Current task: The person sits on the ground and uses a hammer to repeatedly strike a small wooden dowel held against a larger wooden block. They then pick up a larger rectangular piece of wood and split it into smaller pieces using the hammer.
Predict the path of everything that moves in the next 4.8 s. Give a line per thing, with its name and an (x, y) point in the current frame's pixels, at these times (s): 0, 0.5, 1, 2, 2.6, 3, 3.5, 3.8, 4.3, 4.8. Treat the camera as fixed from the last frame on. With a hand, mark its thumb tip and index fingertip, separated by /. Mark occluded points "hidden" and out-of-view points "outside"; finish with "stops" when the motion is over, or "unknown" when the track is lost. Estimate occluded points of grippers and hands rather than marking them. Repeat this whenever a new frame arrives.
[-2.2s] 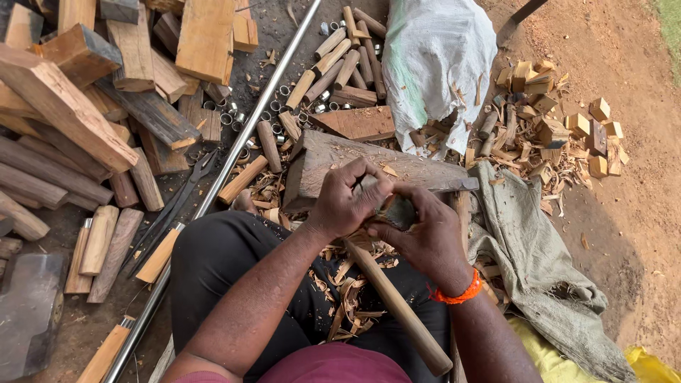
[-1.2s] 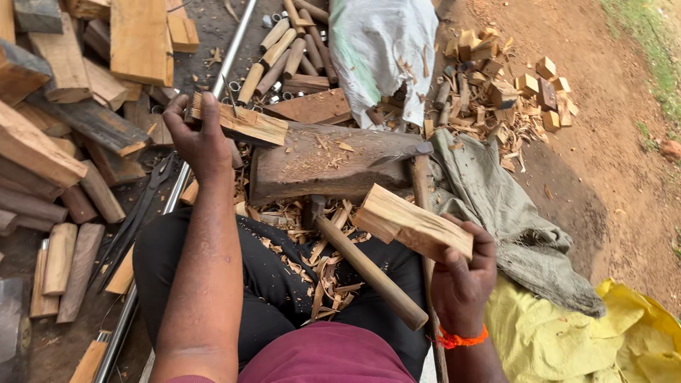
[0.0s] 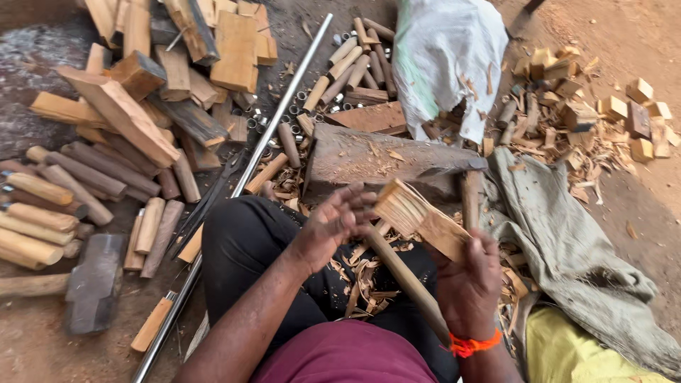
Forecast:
split wood piece with grey end: (424, 221) (362, 193) (385, 159) (359, 232) (374, 233) (384, 155) (378, 146) (341, 154) (339, 145) (338, 149)
long-handled adze hammer with tapered blade: (470, 202) (470, 202) (480, 203) (475, 181) (441, 201) (446, 195) (441, 207) (471, 203) (475, 213) (478, 210)
left hand: (348, 215)/(360, 187) (363, 199)/(374, 166) (372, 190)/(364, 151) (351, 142)/(349, 154) (355, 259)/(352, 235) (361, 157)/(352, 150) (389, 120)/(391, 137) (340, 114)/(346, 123) (334, 108)/(358, 110) (344, 114)/(366, 120)
right hand: (475, 245)/(471, 234) (462, 257)/(492, 230) (465, 255)/(495, 212) (465, 242)/(490, 185) (432, 247)/(452, 199) (433, 242)/(453, 196) (430, 247)/(448, 201) (460, 238)/(484, 196) (392, 299)/(396, 255) (463, 235)/(492, 203)

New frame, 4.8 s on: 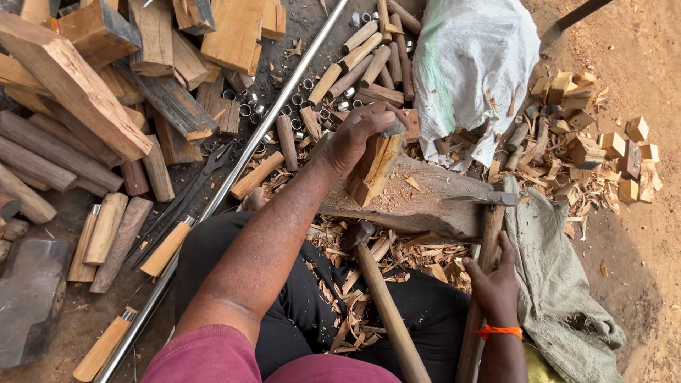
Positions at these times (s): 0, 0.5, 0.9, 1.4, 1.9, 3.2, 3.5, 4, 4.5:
split wood piece with grey end: (376, 163) (383, 165) (379, 168) (372, 161) (382, 170) (381, 166) (378, 169) (395, 169) (387, 178)
long-handled adze hammer with tapered blade: (490, 239) (464, 225) (654, 118) (440, 226) (450, 214) (557, 240) (421, 225) (440, 233) (675, 269)
left hand: (390, 116)/(408, 124) (390, 121)/(400, 130) (391, 130)/(400, 137) (380, 116)/(390, 120) (394, 127)/(402, 137) (385, 120)/(396, 130) (385, 123)/(392, 134) (412, 149)/(408, 129) (398, 137)/(403, 149)
right hand: (467, 261)/(506, 235) (446, 281)/(470, 221) (519, 295)/(551, 263) (434, 285)/(456, 222) (429, 268)/(465, 192) (505, 307)/(580, 248) (416, 275)/(436, 217) (427, 286)/(449, 230) (521, 310)/(572, 262)

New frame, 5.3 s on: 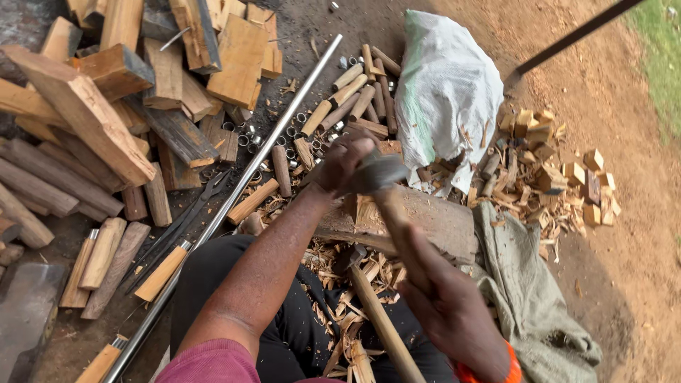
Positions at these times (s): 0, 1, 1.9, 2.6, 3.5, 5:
split wood piece with grey end: (364, 204) (361, 183) (362, 187) (360, 184) stops
long-handled adze hammer with tapered blade: (399, 226) (429, 237) (583, 228) (414, 211) (415, 213) (484, 219)
left hand: (366, 142)/(374, 155) (371, 140)/(375, 148) (374, 149)/(377, 158) (362, 132)/(368, 145) (357, 128)/(367, 142) (366, 142)/(374, 153)
right hand: (405, 286)/(415, 222) (427, 296)/(442, 238) (524, 288)/(591, 232) (408, 265)/(425, 209) (407, 266)/(424, 205) (460, 282)/(491, 227)

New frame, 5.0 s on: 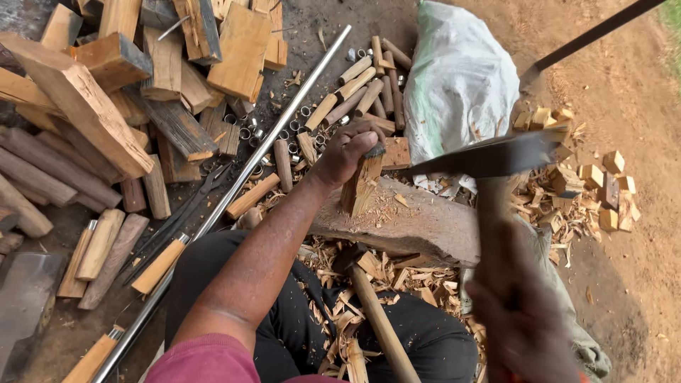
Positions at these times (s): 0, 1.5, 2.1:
long-handled adze hammer with tapered blade: (495, 223) (621, 359) (411, 216)
left hand: (370, 139)/(378, 151) (370, 138)/(375, 149) (360, 127)/(371, 140)
right hand: (469, 289)/(503, 232) (542, 302)/(608, 241) (409, 273)/(426, 214)

